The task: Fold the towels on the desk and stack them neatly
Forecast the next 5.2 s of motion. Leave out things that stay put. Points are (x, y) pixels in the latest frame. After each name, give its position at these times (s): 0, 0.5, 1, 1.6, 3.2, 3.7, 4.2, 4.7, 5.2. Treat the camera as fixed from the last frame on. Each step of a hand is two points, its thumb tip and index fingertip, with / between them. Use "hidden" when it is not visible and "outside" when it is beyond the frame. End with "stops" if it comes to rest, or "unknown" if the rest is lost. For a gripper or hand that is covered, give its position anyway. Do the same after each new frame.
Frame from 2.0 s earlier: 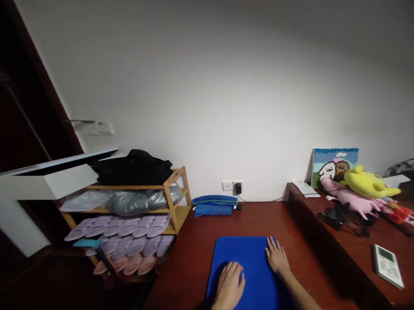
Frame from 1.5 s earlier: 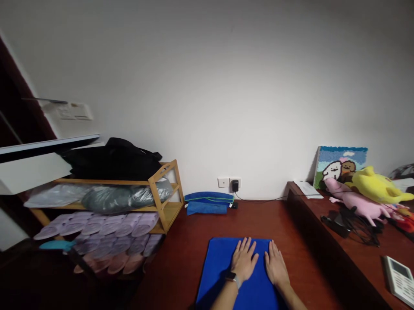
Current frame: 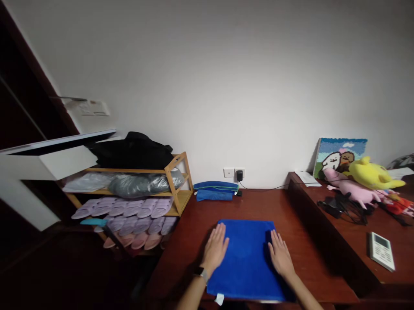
dark blue towel: (247, 255) (247, 255) (247, 255) (247, 255) (274, 208) (274, 202) stops
light blue towel: (214, 195) (214, 195) (214, 195) (214, 195) (214, 195) (214, 195) (210, 197) (219, 250) (242, 274)
left hand: (229, 239)/(227, 225) (236, 266)/(233, 248) (215, 260)/(216, 244) (252, 228)/(251, 218) unknown
right hand: (269, 242)/(271, 231) (270, 256)/(273, 243) (269, 238)/(271, 228) (267, 229)/(269, 220) (266, 207)/(268, 201) (265, 202)/(265, 197) (220, 205)/(222, 198) (234, 261)/(236, 256) (265, 303)/(260, 293)

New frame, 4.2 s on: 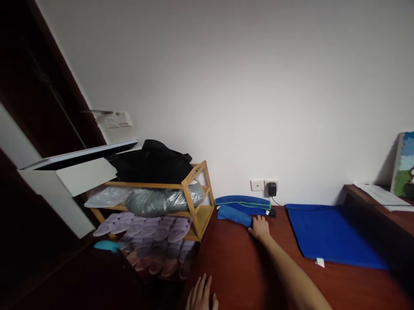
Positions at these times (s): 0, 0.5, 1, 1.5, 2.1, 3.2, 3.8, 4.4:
light blue towel: (237, 216) outside outside outside hidden hidden outside outside
left hand: (211, 295)/(211, 276) (213, 300)/(216, 282) outside outside unknown
right hand: (251, 229)/(252, 218) outside outside outside unknown

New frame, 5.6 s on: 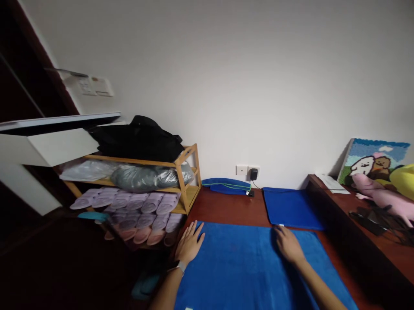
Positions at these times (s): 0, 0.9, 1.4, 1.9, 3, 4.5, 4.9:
right hand: (276, 238)/(271, 229) (307, 242)/(310, 233) (309, 242)/(312, 233) (304, 242)/(305, 231) (312, 245)/(312, 235) (304, 241)/(307, 233) (247, 239)/(248, 227)

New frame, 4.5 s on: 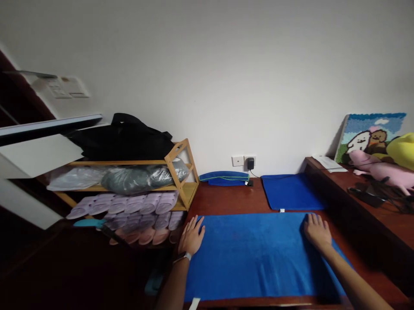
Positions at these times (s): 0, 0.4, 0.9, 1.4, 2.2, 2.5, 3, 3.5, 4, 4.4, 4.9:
left hand: (203, 227)/(203, 217) (203, 227)/(203, 217) (203, 226)/(203, 216) (203, 227)/(203, 217) (203, 226)/(203, 216) (203, 226)/(203, 216) (196, 223)/(197, 217) (211, 256)/(211, 240) stops
right hand: (305, 222)/(307, 215) (248, 227)/(248, 216) (313, 223)/(314, 214) (300, 221)/(301, 213) (309, 220)/(309, 210) (309, 219)/(308, 209) (234, 249)/(234, 232) (261, 251)/(262, 235) (333, 260)/(334, 245) (278, 239)/(277, 225) (270, 225)/(271, 214)

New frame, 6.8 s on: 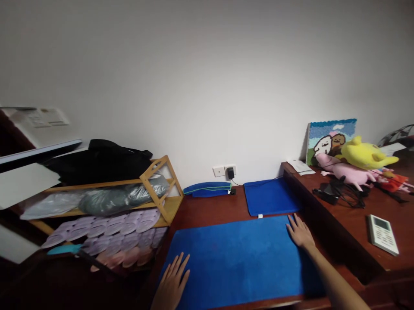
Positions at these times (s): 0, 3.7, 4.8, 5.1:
light blue towel: (239, 258) (187, 277) outside outside
left hand: (186, 272)/(189, 255) outside (134, 304)/(121, 297) (129, 306)/(113, 303)
right hand: (287, 225)/(290, 216) (178, 236)/(175, 236) (294, 237)/(289, 227) (300, 239)/(295, 228)

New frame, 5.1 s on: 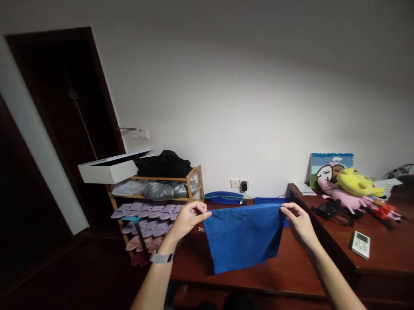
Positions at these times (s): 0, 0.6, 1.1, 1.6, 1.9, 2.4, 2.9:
light blue towel: (245, 236) (243, 251) (248, 247) (255, 266) (258, 250) (249, 244) (239, 254)
left hand: (211, 213)/(203, 214) (208, 212)/(208, 213) (216, 228)/(218, 223) (218, 219)/(217, 219) (224, 234)/(224, 237) (218, 236)/(216, 239) (201, 264)/(205, 262)
right hand: (281, 207)/(281, 207) (281, 212)/(278, 209) (289, 217)/(288, 212) (303, 224)/(299, 225) (311, 231)/(303, 225) (247, 201)/(241, 199) (251, 256)/(250, 248)

